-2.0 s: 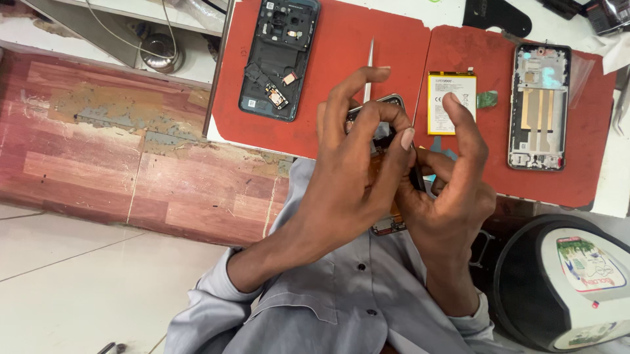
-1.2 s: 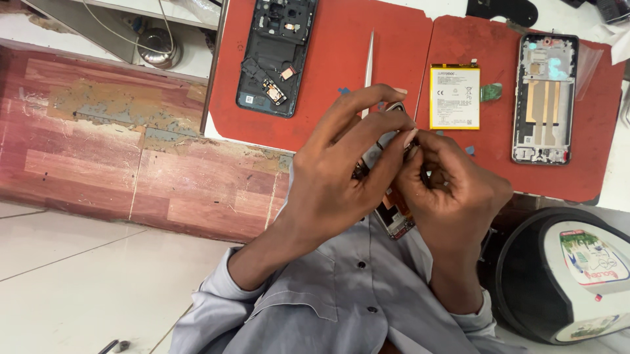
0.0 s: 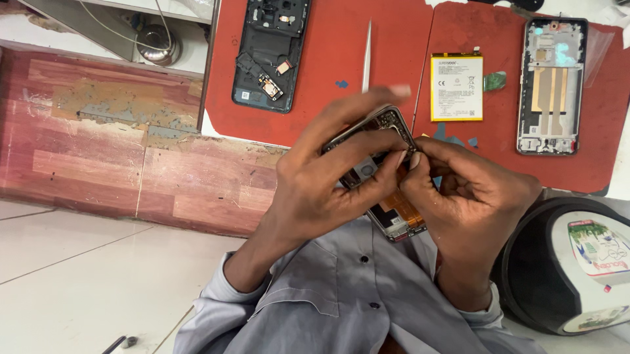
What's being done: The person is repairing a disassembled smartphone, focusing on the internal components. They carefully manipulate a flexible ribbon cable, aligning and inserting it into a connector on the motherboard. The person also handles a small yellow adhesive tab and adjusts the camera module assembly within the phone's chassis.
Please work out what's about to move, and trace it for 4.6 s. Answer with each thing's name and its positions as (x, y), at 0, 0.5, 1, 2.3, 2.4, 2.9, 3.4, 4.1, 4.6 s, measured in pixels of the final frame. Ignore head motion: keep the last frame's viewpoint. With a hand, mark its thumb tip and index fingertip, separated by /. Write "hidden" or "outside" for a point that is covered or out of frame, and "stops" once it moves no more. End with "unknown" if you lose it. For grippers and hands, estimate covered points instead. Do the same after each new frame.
open smartphone chassis with orange ribbon cable: (382, 175) (381, 180) (385, 185) (392, 189) stops
left hand: (401, 154)/(399, 136) (404, 154)/(401, 139) (401, 165)/(402, 148) (399, 167)/(406, 151) (400, 172)/(407, 156) (403, 164)/(404, 147) (409, 161)/(411, 143) (415, 159)/(412, 141) (412, 154)/(411, 139)
right hand: (417, 150)/(425, 133) (413, 154)/(424, 138) (416, 158)/(419, 148) (415, 162)/(415, 153) (417, 162)/(418, 149) (417, 162)/(416, 151) (422, 164)/(423, 155) stops

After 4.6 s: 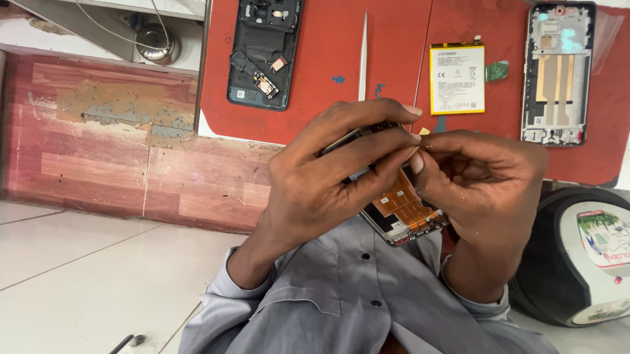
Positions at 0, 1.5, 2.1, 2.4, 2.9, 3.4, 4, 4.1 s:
open smartphone chassis with orange ribbon cable: (388, 183) (382, 190) (383, 189) (381, 189) (383, 192) (380, 189) (362, 189) (360, 190)
left hand: (407, 148)/(405, 132) (391, 145)/(385, 133) (392, 146)/(382, 137) (383, 140)/(376, 123) (385, 146)/(382, 127) (381, 147)/(371, 99) (389, 148)/(340, 65) (389, 153)/(341, 66)
right hand: (416, 155)/(420, 144) (409, 158)/(404, 147) (416, 160)/(411, 150) (416, 163)/(412, 149) (417, 164)/(414, 153) (419, 166)/(417, 153) (432, 149)/(432, 147) (446, 148)/(458, 129)

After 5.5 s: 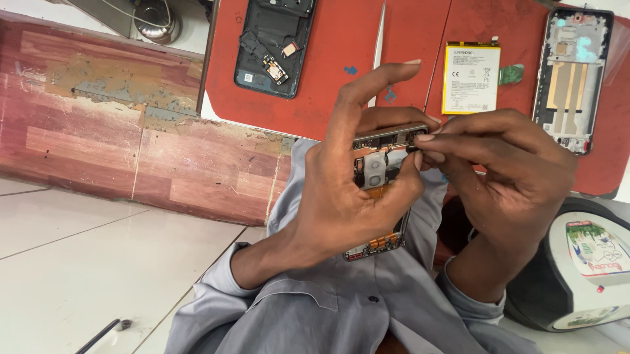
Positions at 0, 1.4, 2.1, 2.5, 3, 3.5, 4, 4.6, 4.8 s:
open smartphone chassis with orange ribbon cable: (382, 191) (386, 179) (388, 178) (394, 184) (397, 185) (400, 186) (405, 178) (399, 189) (397, 185)
left hand: (416, 158)/(401, 63) (412, 161)/(390, 76) (417, 160)/(389, 83) (416, 169)/(401, 93) (417, 173)/(411, 111) (416, 173)/(417, 116) (408, 173)/(422, 127) (425, 172)/(417, 119) (422, 170)/(418, 109)
right hand: (435, 146)/(438, 131) (435, 146)/(441, 139) (433, 155)/(442, 127) (444, 151)/(442, 140) (442, 153)/(446, 143) (437, 158)/(445, 143) (440, 165)/(444, 145) (451, 168)/(449, 139) (448, 161)/(451, 138)

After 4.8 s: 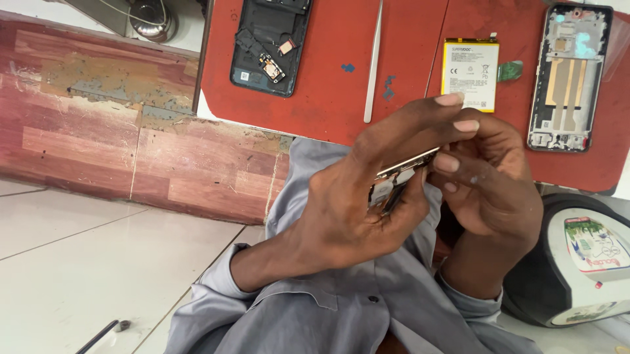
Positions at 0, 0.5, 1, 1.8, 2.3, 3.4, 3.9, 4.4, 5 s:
open smartphone chassis with orange ribbon cable: (396, 186) (393, 182) (399, 181) stops
left hand: (421, 171)/(417, 110) (423, 163)/(416, 101) (423, 142)/(406, 91) (420, 139)/(427, 111) (421, 139)/(421, 118) (413, 136)/(416, 124) (414, 137)/(419, 123) (410, 134)/(407, 124) (406, 133)/(406, 114)
right hand: (447, 160)/(450, 137) (441, 158)/(443, 132) (432, 152)/(440, 103) (422, 152)/(450, 103) (422, 152)/(450, 104) (419, 156)/(446, 107) (419, 155)/(445, 108) (422, 151)/(446, 109) (425, 145)/(445, 107)

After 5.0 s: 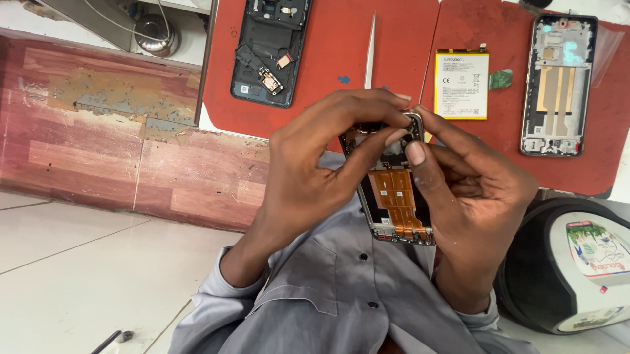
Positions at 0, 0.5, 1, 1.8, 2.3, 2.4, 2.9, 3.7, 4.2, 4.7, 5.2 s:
left hand: (394, 137)/(393, 120) (400, 134)/(401, 114) (401, 136)/(400, 116) (403, 139)/(398, 120) (404, 144)/(406, 124) (405, 144)/(403, 124) (402, 138)/(400, 122) (403, 130)/(399, 114) (401, 131)/(400, 116) (404, 131)/(401, 116) (400, 125)/(396, 108)

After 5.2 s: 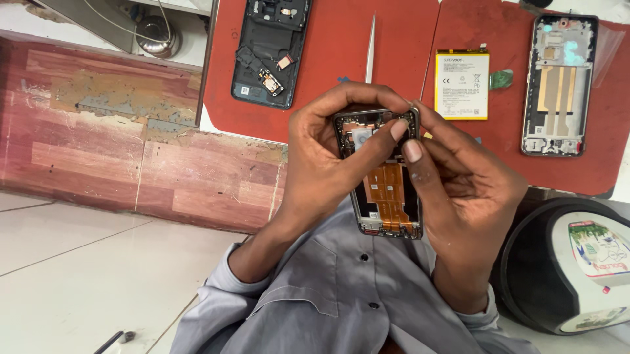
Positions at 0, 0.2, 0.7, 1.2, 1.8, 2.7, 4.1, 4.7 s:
open smartphone chassis with orange ribbon cable: (383, 174) (382, 175) (381, 174) (381, 176) (382, 180) (383, 189) (377, 194) (376, 191)
left hand: (399, 127)/(395, 110) (395, 126)/(393, 112) (397, 127)/(393, 112) (396, 132)/(396, 119) (398, 137)/(398, 124) (398, 160)/(400, 146) (392, 165)/(390, 147) (396, 176)/(361, 104)
right hand: (412, 146)/(426, 106) (409, 145)/(423, 105) (409, 147)/(424, 107) (410, 148)/(426, 114) (413, 154)/(430, 120) (419, 169)/(436, 138) (412, 174)/(425, 144) (426, 168)/(430, 156)

